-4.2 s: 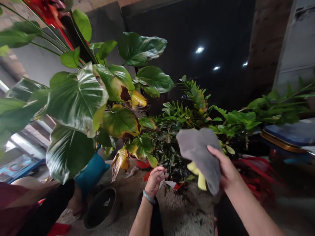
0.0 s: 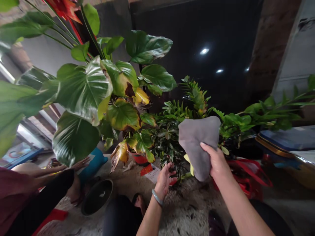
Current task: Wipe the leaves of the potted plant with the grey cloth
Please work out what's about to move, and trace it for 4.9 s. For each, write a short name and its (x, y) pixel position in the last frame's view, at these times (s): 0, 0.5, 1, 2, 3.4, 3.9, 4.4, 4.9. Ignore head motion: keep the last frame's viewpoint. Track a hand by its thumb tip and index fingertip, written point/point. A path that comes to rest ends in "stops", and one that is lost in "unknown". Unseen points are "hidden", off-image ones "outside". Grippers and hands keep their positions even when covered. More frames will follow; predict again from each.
grey cloth with yellow underside: (199, 144) (197, 153) (200, 165) (187, 197) hidden (147, 182) (151, 190) (152, 182)
right hand: (198, 146)/(198, 145) (197, 152)/(196, 152) (200, 159)/(198, 160) (189, 183)/(187, 187) (179, 167)/(180, 166) (181, 163)/(181, 165) (184, 165)/(186, 169) (182, 164)/(184, 168)

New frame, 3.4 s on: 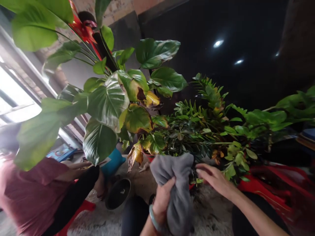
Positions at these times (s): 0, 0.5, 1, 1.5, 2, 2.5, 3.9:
grey cloth with yellow underside: hidden (161, 184) (166, 191) (166, 184) (165, 172) (163, 161) (185, 203)
right hand: (194, 170)/(196, 170) (196, 166)/(197, 168) (200, 168)/(203, 173) (198, 167)/(200, 172) (198, 167)/(200, 172) (197, 167)/(200, 172) (194, 178)/(192, 177)

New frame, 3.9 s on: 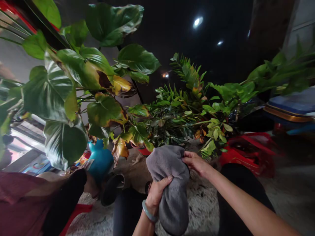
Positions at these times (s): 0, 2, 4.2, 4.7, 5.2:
grey cloth with yellow underside: (171, 185) (178, 173) (148, 166) (154, 177) (157, 180)
left hand: (172, 174)/(170, 169) (185, 161)/(186, 153) (147, 151)/(148, 145) (156, 165)/(156, 161) (160, 168)/(160, 164)
right hand: (177, 161)/(177, 160) (188, 143)/(193, 146) (187, 145)/(191, 147) stops

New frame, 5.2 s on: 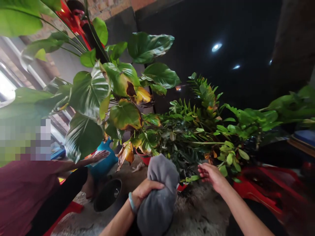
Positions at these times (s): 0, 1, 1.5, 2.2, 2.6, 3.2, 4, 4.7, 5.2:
grey cloth with yellow underside: (159, 193) (184, 193) (188, 190) (185, 163) (188, 198) (182, 183) (182, 202) (182, 198) (173, 189)
left hand: (164, 182)/(164, 177) (191, 178)/(190, 174) (193, 178)/(192, 178) (192, 163)/(189, 153) (196, 200)/(195, 185) (187, 180)/(186, 174) (188, 201)/(191, 195) (188, 199)/(188, 192) (179, 180)/(179, 177)
right hand: (196, 164)/(199, 166) (197, 163)/(200, 166) (197, 161)/(202, 166) (200, 160)/(203, 163) (198, 163)/(202, 166) (195, 162)/(198, 173) (191, 164)/(188, 170) (192, 161)/(191, 166) (187, 161)/(187, 162)

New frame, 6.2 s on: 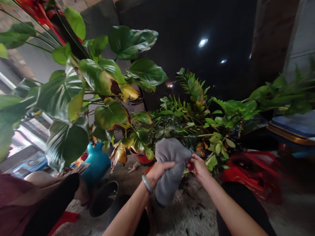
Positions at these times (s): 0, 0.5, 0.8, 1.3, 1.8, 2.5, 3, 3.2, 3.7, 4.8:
grey cloth with yellow underside: (171, 168) (170, 160) (163, 140) (169, 150) (167, 152) (149, 141) (141, 140) (152, 175) (148, 162) (151, 159)
left hand: (177, 162)/(176, 158) (177, 156)/(175, 152) (166, 140)/(167, 139) (173, 152)/(171, 143) (172, 153)/(171, 146) (155, 143)/(155, 141) (146, 143)/(145, 141) (158, 168)/(157, 166) (152, 157)/(151, 157) (155, 153)/(156, 152)
right hand: (186, 160)/(188, 158) (188, 154)/(185, 156) (194, 149)/(184, 154) (195, 150)/(184, 154) (193, 153)/(183, 155) (194, 154)/(186, 157) (191, 155)/(186, 157) (191, 155)/(186, 157) (189, 155)/(184, 157) (189, 153)/(185, 154)

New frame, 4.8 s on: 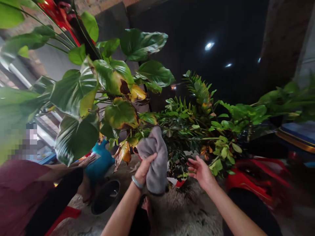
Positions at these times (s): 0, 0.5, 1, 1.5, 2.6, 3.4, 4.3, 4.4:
grey cloth with yellow underside: (156, 159) (160, 139) (173, 138) (180, 148) (166, 173) (178, 200) (166, 191) (160, 180)
left hand: (159, 154)/(161, 153) (166, 140)/(163, 136) (176, 138)/(174, 134) (180, 146)/(178, 139) (168, 168)/(163, 161) (180, 196)/(178, 191) (171, 190)/(170, 182) (166, 179)/(164, 171)
right hand: (193, 156)/(189, 157) (195, 155)/(189, 157) (200, 157)/(190, 158) (201, 156)/(191, 158) (193, 159)/(188, 161) (178, 177)/(178, 176) (182, 170)/(188, 172) (188, 158)/(189, 157)

